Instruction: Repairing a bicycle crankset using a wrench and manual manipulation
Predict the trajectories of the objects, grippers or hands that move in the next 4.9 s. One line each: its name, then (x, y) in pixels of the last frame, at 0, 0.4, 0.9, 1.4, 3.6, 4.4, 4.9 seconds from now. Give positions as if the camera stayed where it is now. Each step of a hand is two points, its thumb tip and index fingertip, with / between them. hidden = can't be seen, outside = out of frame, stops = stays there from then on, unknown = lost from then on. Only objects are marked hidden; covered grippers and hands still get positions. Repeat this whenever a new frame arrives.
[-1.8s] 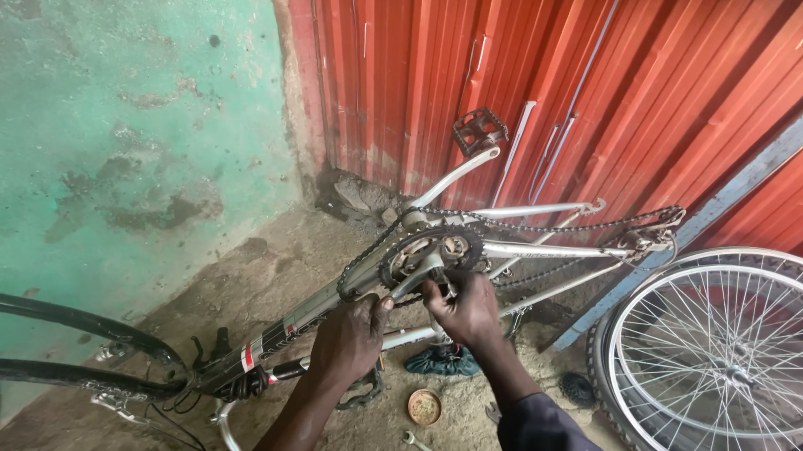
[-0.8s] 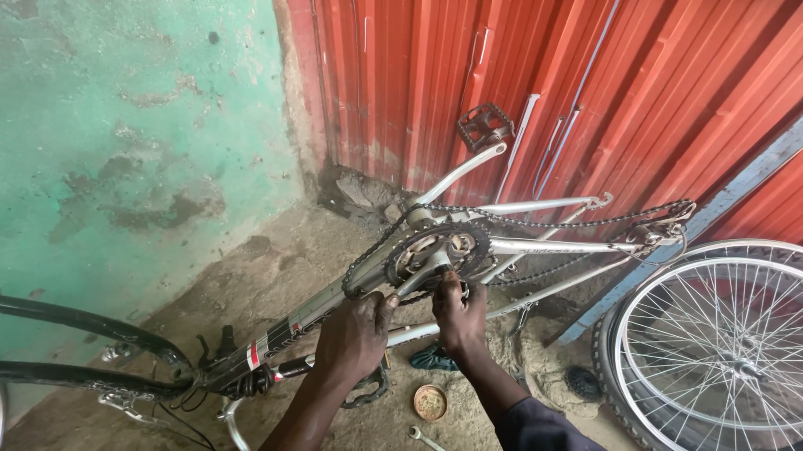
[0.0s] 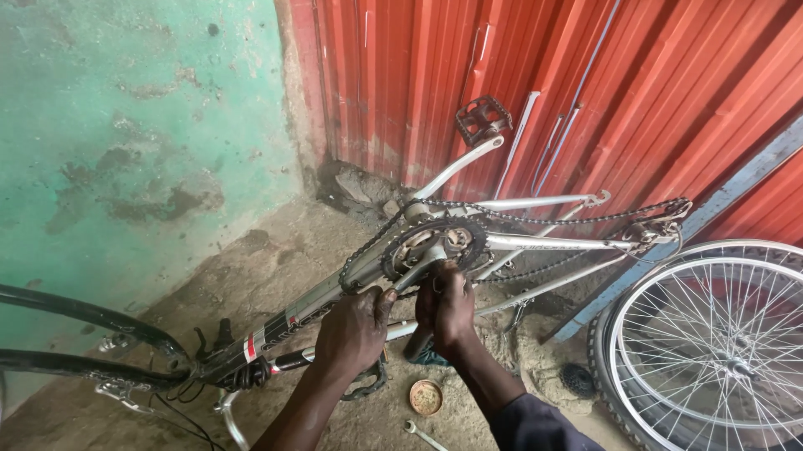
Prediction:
silver ratchet wrench: (427, 326) (425, 323) (432, 327) (441, 341) (548, 400) hidden hidden
black-handled socket wrench: hidden hidden hidden hidden hidden (409, 340) (391, 321)
left hand: (391, 293)/(375, 298) (388, 290)/(381, 309) (389, 295)/(384, 318) (399, 295)/(393, 310) (657, 428)/outside (402, 322)/(407, 323) (369, 314)/(380, 308)
right hand: (445, 268)/(453, 268) (445, 264)/(443, 281) (440, 264)/(439, 292) (438, 306)/(432, 322) (597, 417)/(585, 417) (417, 315)/(411, 325) (378, 335)/(374, 351)

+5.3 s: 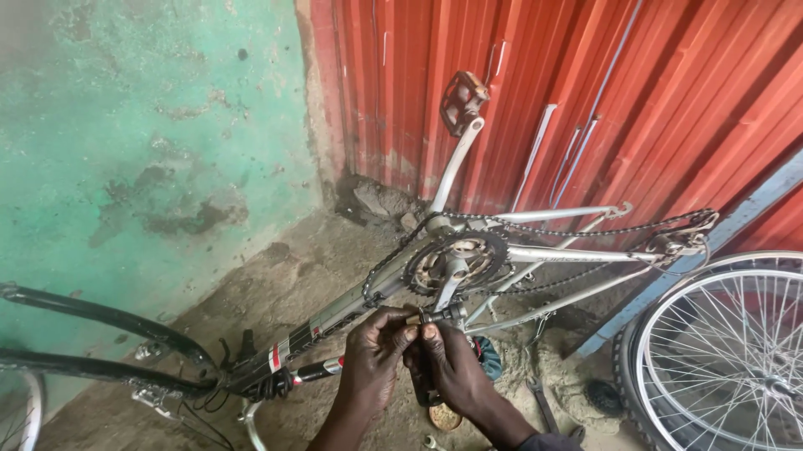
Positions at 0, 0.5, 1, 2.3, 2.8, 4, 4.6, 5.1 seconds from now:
black-handled socket wrench: (424, 338) (457, 324) (464, 317) (445, 310) (437, 309) (444, 309) stops
left hand: (417, 330)/(420, 322) (443, 318)/(427, 312) (427, 305)/(454, 324) (405, 297)/(420, 301) (383, 282)/(394, 282) (443, 347)/(455, 307) (435, 351)/(450, 336) (432, 340)/(438, 331)
right hand: (424, 332)/(408, 351) (466, 304)/(448, 316) (485, 294)/(452, 318) (460, 287)/(430, 314) (458, 287)/(440, 296) (452, 297)/(465, 315) (412, 323)/(441, 307) (404, 313)/(437, 302)

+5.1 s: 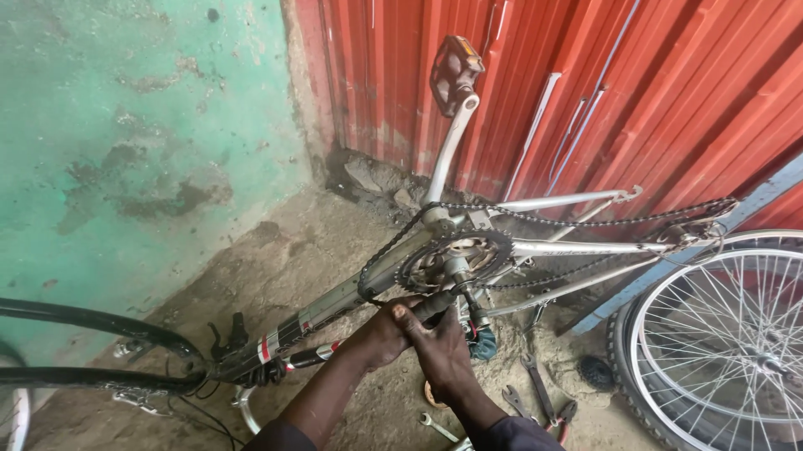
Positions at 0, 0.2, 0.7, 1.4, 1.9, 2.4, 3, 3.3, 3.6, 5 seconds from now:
bicycle crankset with pedals: (455, 262) (454, 263) (456, 261) (464, 266) (478, 286) (461, 262) (457, 264) (453, 262) (458, 267) (459, 267)
black-handled socket wrench: (443, 302) (451, 306) (455, 299) (464, 308) (468, 297) (466, 297) (453, 303) (453, 300) (459, 297) (453, 302)
left hand: (426, 330)/(433, 319) (436, 331)/(440, 323) (428, 322)/(431, 316) (362, 311)/(373, 330) (280, 294)/(356, 278) (402, 311)/(399, 313) (445, 368)/(436, 392) (428, 365)/(432, 370) (312, 336)/(332, 345) (293, 294)/(319, 313)
right hand: (395, 307)/(432, 291) (408, 303)/(415, 302) (437, 298)/(454, 294) (454, 292)/(443, 298) (475, 276)/(464, 256) (449, 288)/(450, 279) (428, 289)/(440, 320) (429, 291)/(436, 310) (434, 287)/(444, 301) (430, 291)/(434, 304)

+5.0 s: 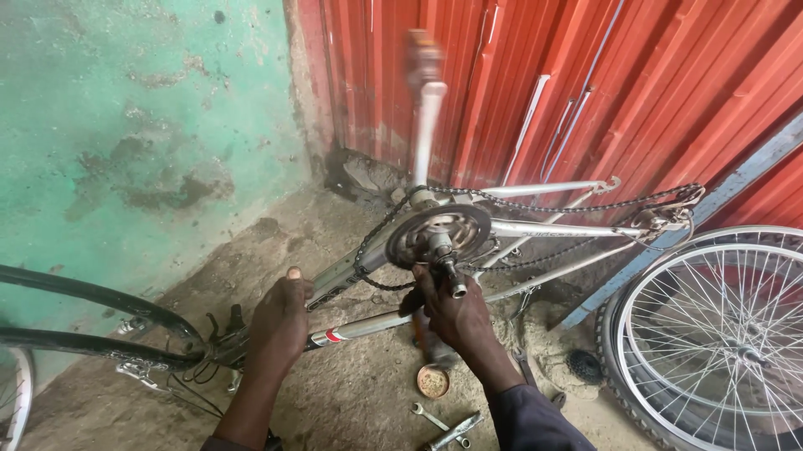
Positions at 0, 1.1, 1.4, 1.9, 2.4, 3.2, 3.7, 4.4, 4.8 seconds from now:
bicycle crankset with pedals: (438, 238) (443, 238) (445, 238) (421, 242) (438, 241) stops
left hand: (291, 270)/(314, 292) (409, 346)/(410, 325) (384, 348)/(389, 329) (174, 265)/(264, 202) (148, 257)/(204, 246) (217, 256)/(249, 256) (216, 251)/(254, 251) (219, 252)/(263, 255) (244, 256)/(294, 270)
right hand: (418, 271)/(423, 285) (424, 264)/(425, 264) (427, 266)/(423, 269) (437, 274)/(434, 281) (420, 265)/(423, 295) (415, 275)/(423, 294) (422, 309)/(426, 292) (411, 285)/(426, 302) (416, 284)/(423, 297)

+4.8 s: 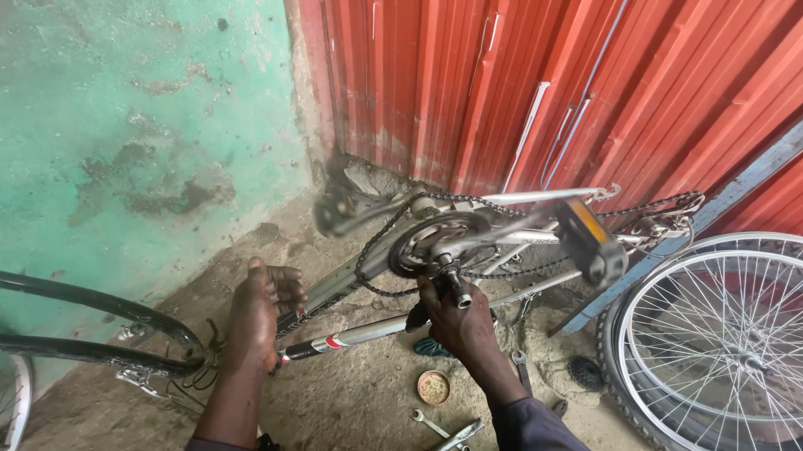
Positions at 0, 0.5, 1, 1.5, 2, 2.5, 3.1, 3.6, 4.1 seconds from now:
black-handled socket wrench: (444, 292) (443, 293) (443, 292) (444, 291) (443, 290) (442, 291) (452, 287) (462, 291) (536, 313)
left hand: (251, 260)/(300, 274) (315, 289)/(337, 301) (225, 263)/(270, 262) (244, 266)/(282, 267) (278, 262)/(325, 288) (333, 290)/(361, 330) (326, 288)/(337, 299) (325, 283)/(344, 299) (360, 295)/(349, 290)
right hand: (421, 288)/(428, 302) (421, 278)/(433, 303) (417, 294)/(436, 301) (418, 303)/(429, 296) (421, 294)/(429, 298) (420, 280)/(433, 306) (437, 268)/(458, 261) (452, 261)/(446, 276) (522, 287)/(522, 292)

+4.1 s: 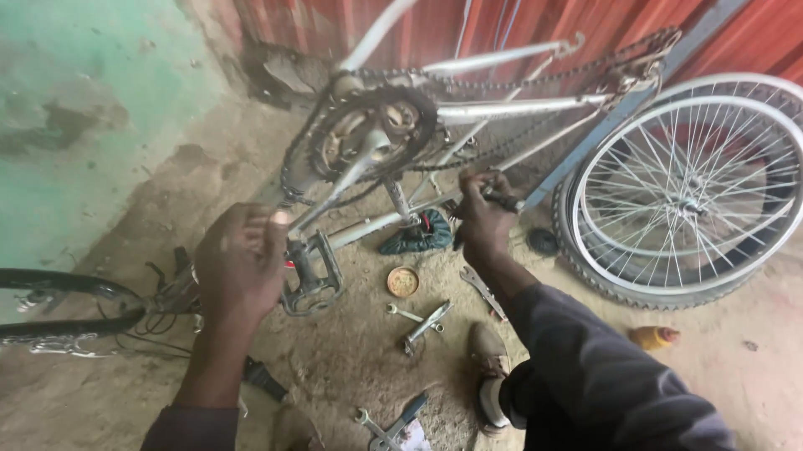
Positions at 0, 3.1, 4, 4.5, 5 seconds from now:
bicycle crankset with pedals: (373, 135) (351, 149) (349, 135) (362, 126) (362, 126)
black-handled socket wrench: (487, 203) hidden (376, 281) (353, 292) (278, 343)
left hand: (280, 220)/(268, 216) (304, 220)/(314, 231) (292, 225)/(283, 263) (307, 288)/(296, 292) (305, 284)/(279, 272)
right hand: (470, 177)/(471, 182) (459, 261)/(453, 246) (449, 271)/(449, 269) (368, 338)/(351, 314) (328, 326)/(330, 339)

